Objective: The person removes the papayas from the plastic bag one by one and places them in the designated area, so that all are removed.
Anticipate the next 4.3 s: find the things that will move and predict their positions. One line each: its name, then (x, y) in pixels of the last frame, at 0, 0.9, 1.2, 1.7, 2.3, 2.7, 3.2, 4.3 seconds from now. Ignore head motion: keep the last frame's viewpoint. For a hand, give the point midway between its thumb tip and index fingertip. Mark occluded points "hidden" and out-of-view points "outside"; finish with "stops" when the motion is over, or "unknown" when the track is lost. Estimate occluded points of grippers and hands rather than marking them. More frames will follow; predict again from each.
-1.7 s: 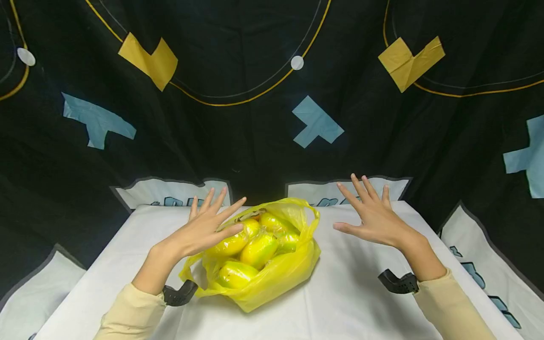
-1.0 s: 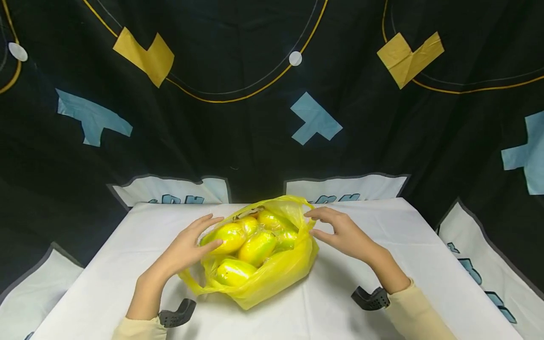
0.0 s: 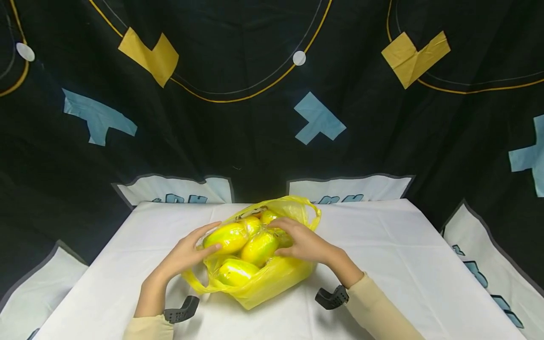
plastic-wrapped yellow papaya: (259, 247) (259, 247) (259, 248) (261, 247) (266, 241) (274, 237) (286, 234) (312, 227)
right hand: (265, 238) (256, 237) (257, 238) (260, 239) (265, 233) (275, 227) (289, 226) (317, 221)

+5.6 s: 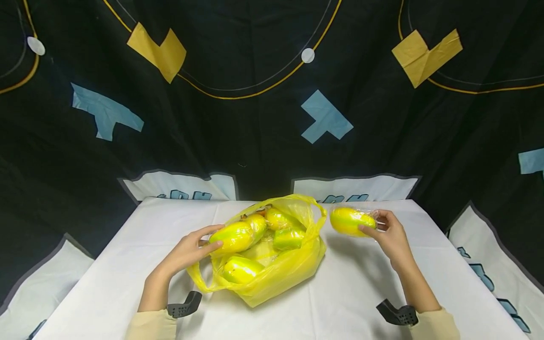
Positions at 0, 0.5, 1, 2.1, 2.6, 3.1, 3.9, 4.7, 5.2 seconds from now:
plastic-wrapped yellow papaya: (353, 222) (347, 231) stops
right hand: (359, 219) (351, 229) (350, 231) (357, 234) (348, 234) (318, 230) (268, 238) (248, 258) (241, 267)

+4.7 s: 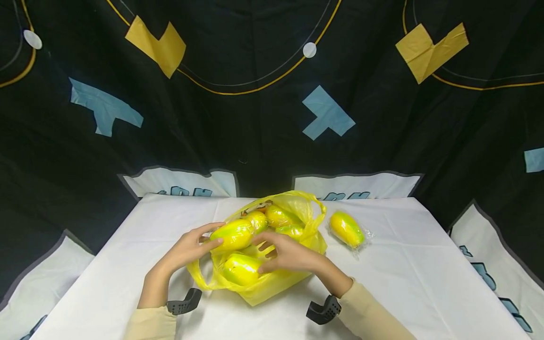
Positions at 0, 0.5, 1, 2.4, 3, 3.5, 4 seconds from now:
plastic-wrapped yellow papaya: (243, 270) (243, 272) (243, 273) (244, 265) (246, 251) (259, 240) (279, 238)
right hand: (248, 255) (241, 265) (237, 270) (239, 260) (240, 245) (253, 233) (271, 232)

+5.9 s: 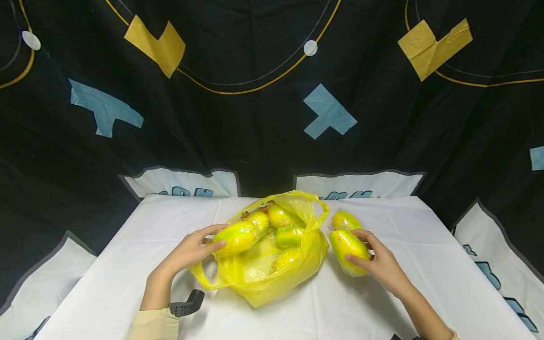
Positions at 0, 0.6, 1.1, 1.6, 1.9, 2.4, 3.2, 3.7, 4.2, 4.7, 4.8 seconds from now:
right hand: (340, 241) (339, 245) (338, 247) (337, 246) (337, 245) (340, 243) (333, 234) (305, 228) (277, 225) (258, 227) (253, 228)

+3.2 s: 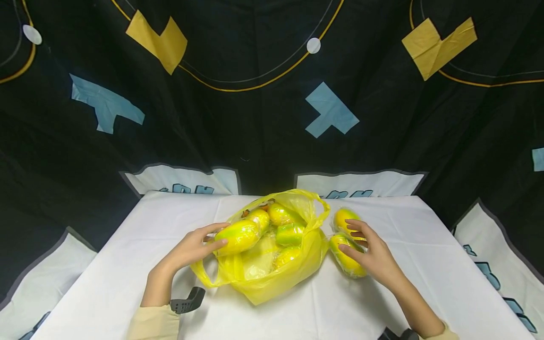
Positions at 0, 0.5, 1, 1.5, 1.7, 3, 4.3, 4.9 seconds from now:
plastic-wrapped yellow papaya: (237, 238) (237, 238) (237, 238) (237, 238) (237, 238) (236, 238) (251, 235) (263, 231)
left hand: (223, 232) (222, 232) (223, 232) (223, 233) (223, 233) (223, 232) (213, 235) (210, 235)
right hand: (334, 233) (306, 227) (278, 224) (258, 226) (254, 226) (234, 232) (250, 228) (264, 224)

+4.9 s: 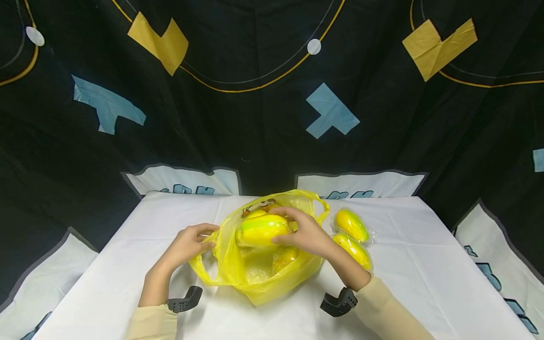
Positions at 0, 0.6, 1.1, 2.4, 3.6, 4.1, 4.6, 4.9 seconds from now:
plastic-wrapped yellow papaya: (264, 231) (291, 229) (308, 224) (351, 225) (390, 247) (392, 253) (392, 257) (392, 259)
right hand: (265, 224) (291, 222) (309, 219) (353, 220) (389, 243) (392, 248) (391, 252) (390, 256)

